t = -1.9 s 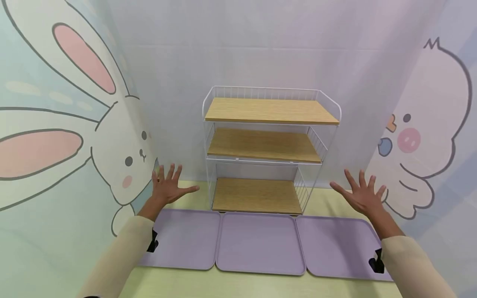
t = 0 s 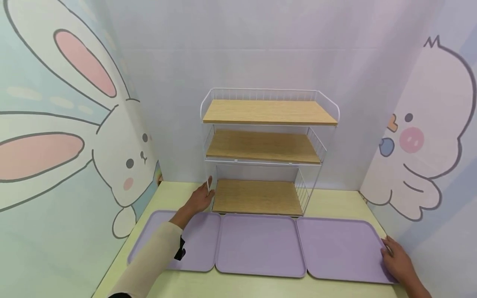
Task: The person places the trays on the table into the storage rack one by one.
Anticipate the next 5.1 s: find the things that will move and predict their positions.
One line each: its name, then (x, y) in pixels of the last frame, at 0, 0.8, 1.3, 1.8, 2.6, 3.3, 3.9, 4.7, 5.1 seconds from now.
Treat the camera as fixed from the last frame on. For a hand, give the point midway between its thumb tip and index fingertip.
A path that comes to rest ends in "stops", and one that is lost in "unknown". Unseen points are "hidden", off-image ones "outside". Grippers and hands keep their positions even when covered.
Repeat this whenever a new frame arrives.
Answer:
purple plastic tray: (345, 249) hidden hidden (340, 252) (302, 253) (266, 226) (260, 204) (256, 196) (257, 196)

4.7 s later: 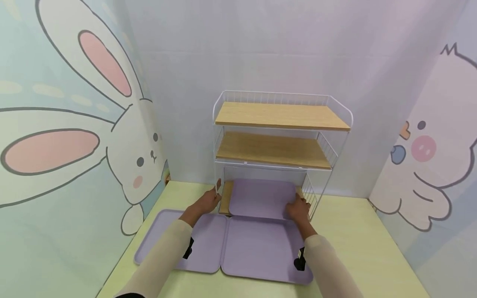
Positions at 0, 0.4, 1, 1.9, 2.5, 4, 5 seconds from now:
purple plastic tray: (265, 248) (265, 248) (265, 248) (269, 253) (275, 258) (277, 188) (276, 160)
right hand: (297, 202) (299, 201) (310, 231) (314, 253) (313, 252) (326, 183) (324, 160)

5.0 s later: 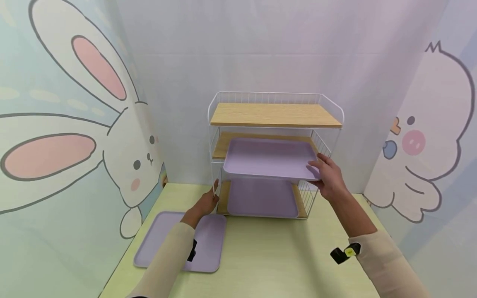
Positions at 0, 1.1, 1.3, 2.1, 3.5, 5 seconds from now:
purple plastic tray: (271, 158) (270, 147) stops
purple plastic tray: (183, 241) (183, 241) (183, 241) (183, 241) (212, 244) (256, 245)
right hand: (318, 157) (274, 156) (277, 163) (246, 244) (251, 251) (292, 238)

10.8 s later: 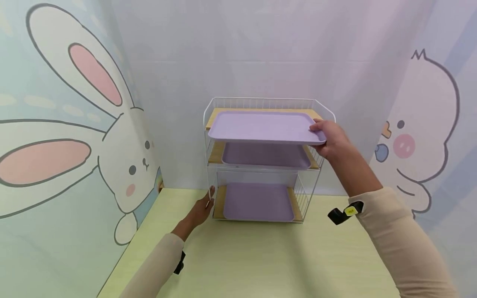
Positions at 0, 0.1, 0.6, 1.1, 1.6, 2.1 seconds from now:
purple plastic tray: (266, 127) (266, 126) (266, 124) (265, 122) (263, 116) hidden
right hand: (315, 122) (316, 120) (309, 118) (300, 129) (295, 126) unknown

